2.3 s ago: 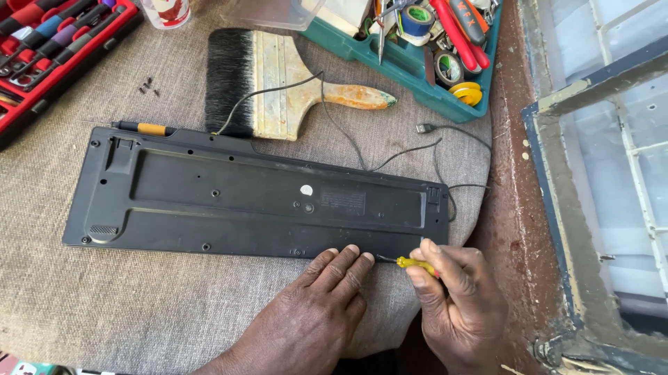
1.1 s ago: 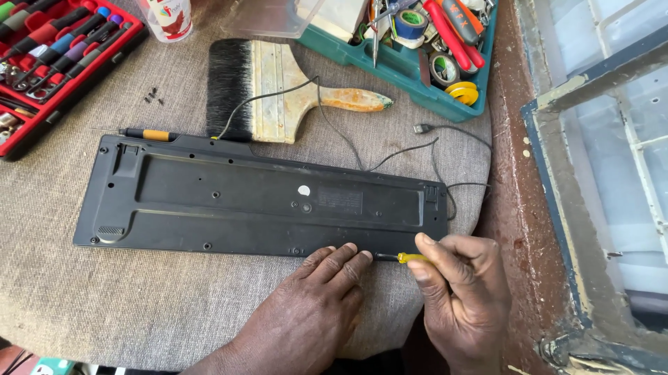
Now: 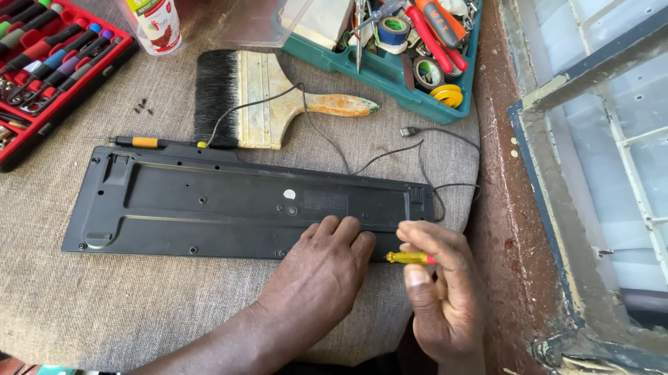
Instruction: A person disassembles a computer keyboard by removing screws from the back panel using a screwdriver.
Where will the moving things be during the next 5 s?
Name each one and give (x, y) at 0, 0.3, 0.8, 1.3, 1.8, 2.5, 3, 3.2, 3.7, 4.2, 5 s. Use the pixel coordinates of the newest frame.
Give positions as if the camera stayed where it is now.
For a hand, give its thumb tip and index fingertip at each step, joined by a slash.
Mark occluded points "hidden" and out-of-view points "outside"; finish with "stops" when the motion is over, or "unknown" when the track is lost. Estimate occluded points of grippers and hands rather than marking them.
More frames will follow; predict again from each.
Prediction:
yellow screwdriver with red cap: (407, 257) (410, 263) (446, 265) (426, 259) (414, 248) (301, 249) (283, 251) (281, 251) (273, 262) stops
left hand: (355, 259)/(360, 263) (365, 256)/(358, 266) (370, 251)/(359, 258) (152, 91)/(161, 99) (214, 184)/(226, 174) (268, 260)/(268, 244) (262, 258)/(265, 244) stops
right hand: (418, 271)/(409, 238) (429, 277)/(423, 242) (475, 275)/(498, 254) (456, 265)/(469, 239) (440, 256)/(444, 236) (301, 249)/(319, 234) (277, 253)/(293, 232) (276, 250)/(287, 227) (267, 267)/(268, 249) (266, 269)/(270, 238) (273, 270)/(266, 246)

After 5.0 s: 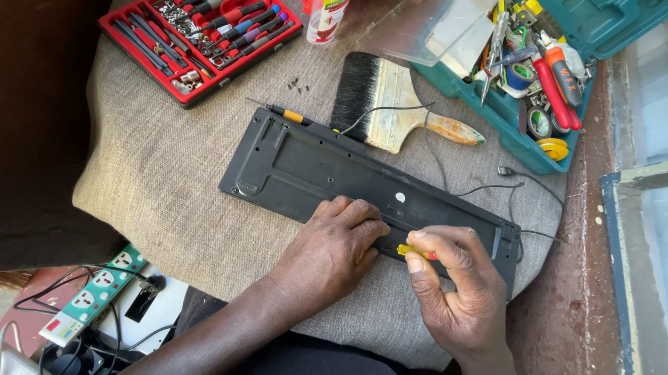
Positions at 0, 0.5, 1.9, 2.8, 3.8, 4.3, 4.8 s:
left hand: (377, 248)/(387, 234) (379, 245)/(390, 231) (378, 240)/(384, 237) (379, 243)/(384, 238) (378, 240)/(383, 236) (394, 248)/(388, 252) (389, 242)/(379, 256)
right hand: (413, 259)/(413, 236) (433, 257)/(430, 233) (415, 252)/(434, 274) (408, 252)/(431, 268) (423, 264)/(424, 269) (405, 259)/(411, 232) (408, 252)/(447, 268)

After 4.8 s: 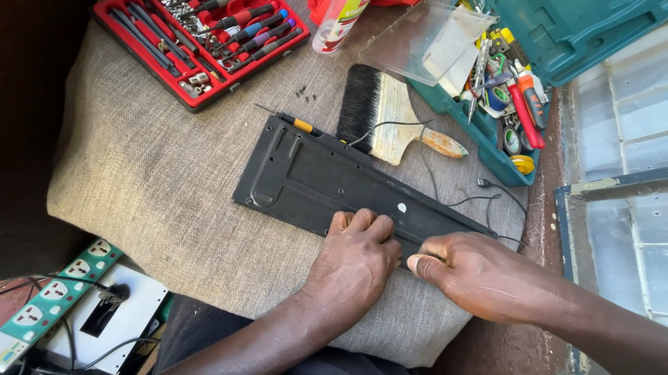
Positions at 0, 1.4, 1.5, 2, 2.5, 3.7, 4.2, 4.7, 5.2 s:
yellow screwdriver with red cap: hidden hidden hidden (414, 259) (414, 260) (421, 260) (418, 266) (433, 261) (432, 261)
right hand: (413, 262)/(450, 276) (413, 273)/(415, 273) (400, 275)/(416, 264) (422, 265)/(456, 270) (416, 271)/(422, 266) (418, 269)/(433, 268) (421, 281)/(418, 274) (432, 273)/(428, 264) (427, 271)/(424, 266)

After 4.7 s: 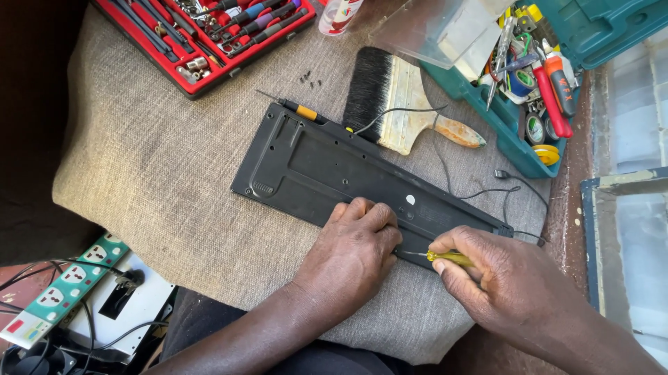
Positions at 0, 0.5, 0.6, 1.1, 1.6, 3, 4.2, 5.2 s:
yellow screwdriver with red cap: (444, 257) (442, 257) (441, 256) (426, 260) (428, 261) hidden (415, 260) (430, 255)
left hand: (394, 252)/(392, 253) (395, 252)/(392, 252) (396, 252)/(393, 252) (394, 249)/(391, 252) (394, 250)/(391, 253) (411, 253)/(394, 258) (399, 247)/(386, 256) (404, 247)/(395, 256)
right hand: (441, 270)/(438, 260) (437, 267)/(433, 262) (435, 264)/(432, 263) (426, 269)/(426, 265) (425, 273)/(420, 259) (436, 269)/(437, 271) (430, 275)/(411, 260) (431, 257)/(428, 226)

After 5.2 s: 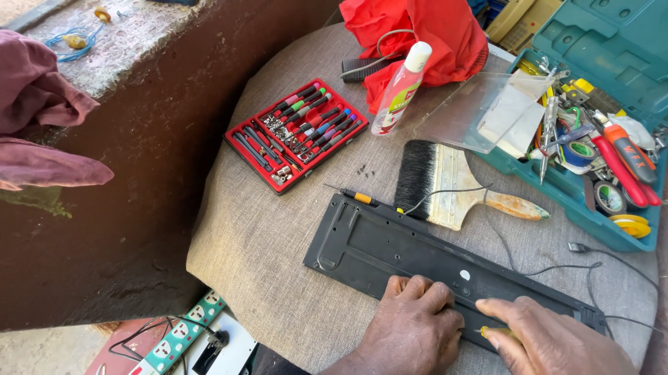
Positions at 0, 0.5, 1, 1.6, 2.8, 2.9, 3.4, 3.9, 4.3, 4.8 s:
yellow screwdriver with red cap: (491, 332) (526, 349) (488, 358) (506, 361) outside outside outside outside outside outside
left hand: (456, 321)/(448, 330) (472, 320)/(453, 317) (382, 185)/(380, 184) (385, 184)/(401, 177) (489, 357)/(511, 330) outside/(542, 355) outside/(555, 374) outside/(558, 374) outside/(558, 371) outside/(556, 368)
right hand: (493, 335)/(485, 301) (516, 348)/(524, 332) (501, 371)/(498, 365) (505, 369)/(522, 369) outside outside outside outside outside (628, 365)/outside

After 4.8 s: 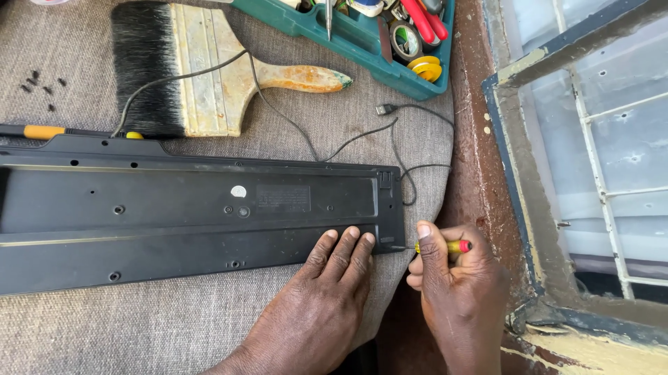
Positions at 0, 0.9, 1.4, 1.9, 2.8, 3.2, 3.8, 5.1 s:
yellow screwdriver with red cap: (430, 247) (438, 254) (432, 248) (428, 255) (428, 253) (426, 251) (435, 251) (452, 252)
left hand: (361, 307)/(372, 252) (360, 302)/(376, 253) (359, 302)/(376, 253) (358, 301)/(376, 254) (357, 306)/(377, 257) (358, 305)/(377, 256) (357, 306)/(378, 256) (391, 244)/(388, 255)
right hand: (424, 226)/(427, 247) (419, 259)/(417, 251) (415, 253)/(440, 226) (424, 250)/(436, 246) (431, 254)/(422, 234) (429, 253)/(427, 223) (427, 254)/(432, 221) (443, 259)/(449, 223)

